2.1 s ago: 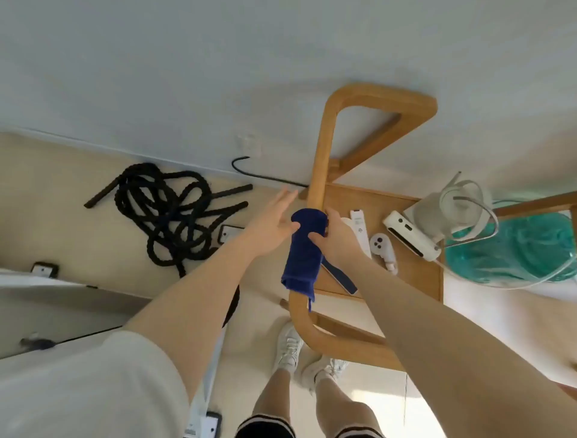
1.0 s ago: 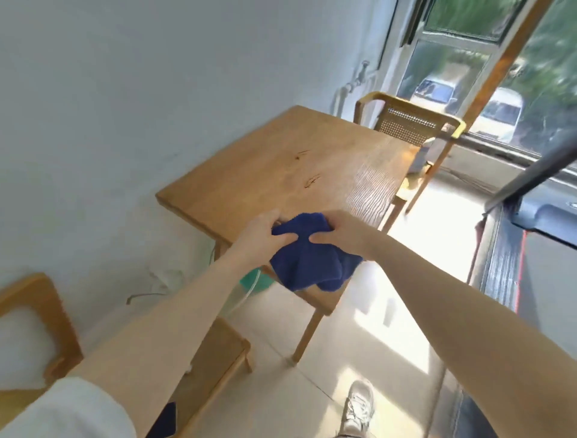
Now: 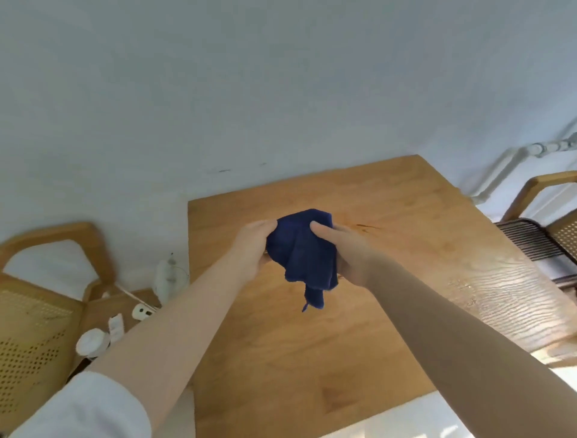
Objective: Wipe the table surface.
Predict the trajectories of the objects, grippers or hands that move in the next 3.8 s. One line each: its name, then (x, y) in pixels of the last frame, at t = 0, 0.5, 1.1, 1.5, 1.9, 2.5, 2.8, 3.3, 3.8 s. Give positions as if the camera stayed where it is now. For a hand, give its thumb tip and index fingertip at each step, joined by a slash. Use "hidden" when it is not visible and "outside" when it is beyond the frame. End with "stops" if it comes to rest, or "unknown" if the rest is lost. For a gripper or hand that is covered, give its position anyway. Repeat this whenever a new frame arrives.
blue rag: (305, 251) (254, 239) (212, 210) (216, 209) (222, 204) (233, 209) (244, 199) (239, 224) (256, 196)
left hand: (278, 222)/(285, 226) (216, 233)/(213, 227) (221, 255)/(191, 227) (221, 253)/(191, 227) (222, 253)/(189, 228) (232, 261)/(194, 227) stops
right hand: (309, 223)/(304, 224) (249, 222)/(249, 219) (204, 221)/(201, 209) (196, 225)/(188, 212) (202, 221)/(194, 207) (210, 224)/(202, 207) (219, 206)/(217, 192) (223, 244)/(207, 233) (232, 205)/(228, 192)

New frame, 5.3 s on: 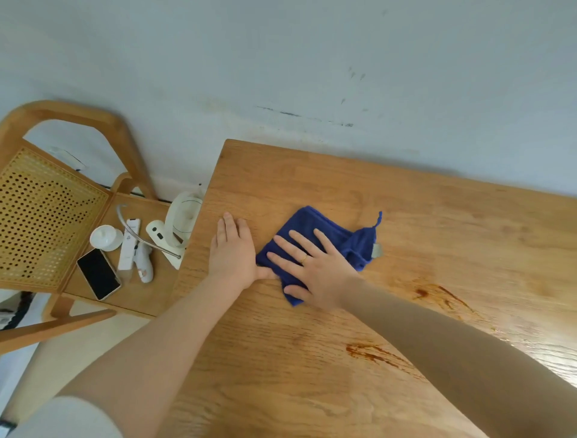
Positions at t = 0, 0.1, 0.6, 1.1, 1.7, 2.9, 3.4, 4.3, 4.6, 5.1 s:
blue rag: (313, 250) (314, 246) (379, 184) (341, 264) (422, 196) (395, 213) (371, 255) (419, 259) (430, 231) (468, 208)
left hand: (280, 272)/(240, 213) (282, 270)/(239, 211) (283, 271)/(237, 212) (295, 273)/(265, 220) (324, 286)/(282, 224) (323, 284)/(282, 225) (325, 280)/(291, 226) (382, 306)/(352, 235) stops
right hand: (283, 287)/(269, 250) (287, 281)/(271, 245) (342, 185)/(345, 159) (309, 297)/(293, 263) (384, 194)/(386, 170) (355, 209)/(361, 184) (331, 267)/(326, 236) (379, 275)/(373, 241) (391, 239)/(383, 211) (428, 209)/(426, 183)

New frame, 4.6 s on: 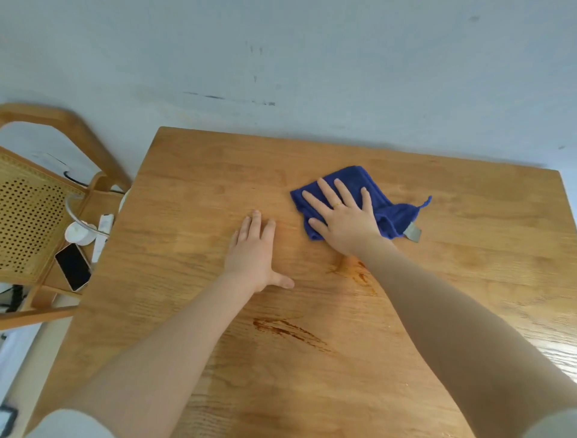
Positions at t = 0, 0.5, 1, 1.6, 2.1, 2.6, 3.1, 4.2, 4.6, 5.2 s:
blue rag: (350, 205) (394, 181) (375, 211) (379, 238) (437, 195) (412, 234) (446, 210) (454, 222) (494, 196) (506, 242)
left hand: (296, 281)/(272, 211) (295, 283)/(270, 213) (294, 279)/(272, 215) (337, 298)/(303, 227) (338, 301)/(307, 226) (339, 301)/(313, 224) (342, 302)/(311, 224) (450, 302)/(409, 222) (454, 295)/(405, 225) (456, 295)/(405, 226)
right hand: (310, 215)/(305, 188) (354, 184)/(354, 159) (342, 222)/(328, 198) (348, 257)/(332, 228) (396, 190)/(400, 166) (370, 235)/(370, 205) (401, 208)/(405, 180) (411, 225)/(409, 195) (448, 199)/(450, 170) (455, 254)/(451, 218)

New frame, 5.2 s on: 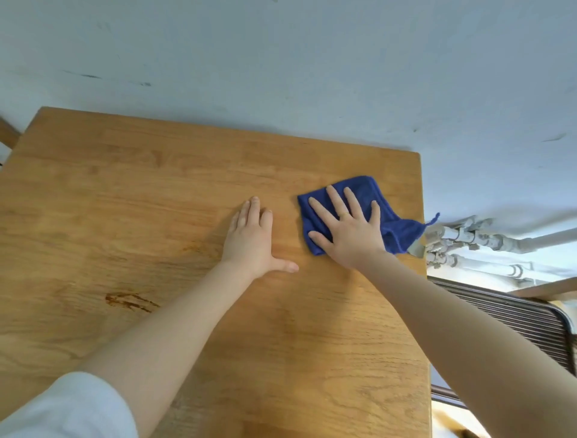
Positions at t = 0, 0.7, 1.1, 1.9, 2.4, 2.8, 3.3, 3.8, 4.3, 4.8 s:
blue rag: (354, 218) (379, 224) (386, 213) (333, 245) (315, 283) (315, 257) (307, 247) (300, 227) (288, 256) (277, 237)
left hand: (303, 267)/(268, 203) (302, 267)/(267, 202) (300, 265)/(266, 201) (237, 331)/(195, 251) (238, 333)/(192, 267) (238, 331)/(193, 265) (240, 334)/(199, 272) (239, 332)/(201, 277) (239, 333)/(200, 274) (205, 311)/(196, 260)
right hand: (311, 230)/(312, 196) (337, 241)/(335, 206) (347, 231)/(351, 193) (293, 265)/(289, 229) (273, 299)/(273, 262) (271, 269)/(273, 235) (264, 258)/(268, 223) (256, 237)/(261, 204) (244, 268)/(248, 232) (234, 238)/(244, 207)

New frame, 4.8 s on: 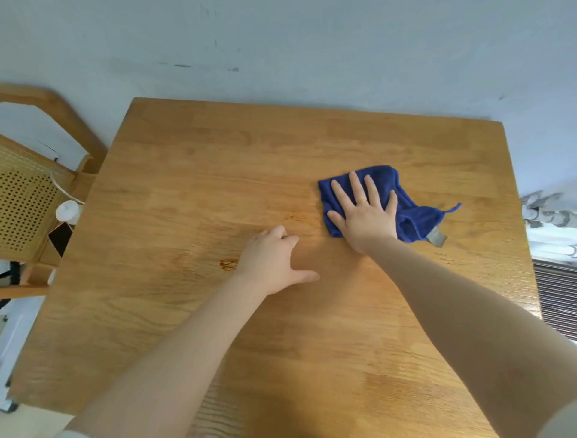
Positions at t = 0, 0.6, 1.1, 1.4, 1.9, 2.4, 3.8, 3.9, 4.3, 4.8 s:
blue rag: (373, 205) (344, 231) (342, 183) (321, 219) (316, 180) (289, 220) (243, 161) (240, 165) (177, 211) (179, 172)
left hand: (322, 270)/(299, 229) (250, 296)/(244, 210) (244, 295)/(244, 208) (245, 294)/(242, 207) (244, 293)/(234, 206) (246, 295)/(220, 204) (163, 253)/(133, 190) (151, 256)/(123, 192) (122, 262)/(98, 200) (113, 262)/(100, 202)
right hand: (330, 208)/(336, 179) (301, 244)/(306, 210) (302, 186)/(309, 160) (282, 228)/(286, 197) (275, 183)/(281, 157) (251, 240)/(249, 207) (206, 164)/(210, 140) (202, 171)/(207, 146) (142, 227)/(140, 198) (142, 176)/(149, 152)

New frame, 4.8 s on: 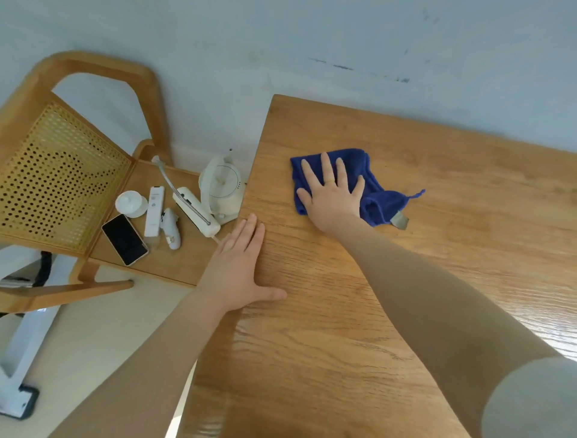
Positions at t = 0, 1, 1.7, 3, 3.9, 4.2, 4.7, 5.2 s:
blue rag: (343, 187) (293, 229) (312, 213) (290, 273) (327, 275) (336, 258) (358, 298) (377, 307)
left hand: (291, 287)/(262, 214) (261, 291)/(231, 227) (254, 288)/(227, 232) (243, 296)/(241, 242) (270, 327)/(259, 265) (306, 341)/(259, 267) (311, 357)/(298, 278) (331, 382)/(295, 287)
right hand: (300, 187)/(304, 160) (251, 247)/(247, 213) (270, 229)/(268, 195) (245, 268)/(251, 235) (283, 273)/(288, 240) (293, 264)/(295, 230) (308, 317)/(305, 276) (329, 323)/(329, 282)

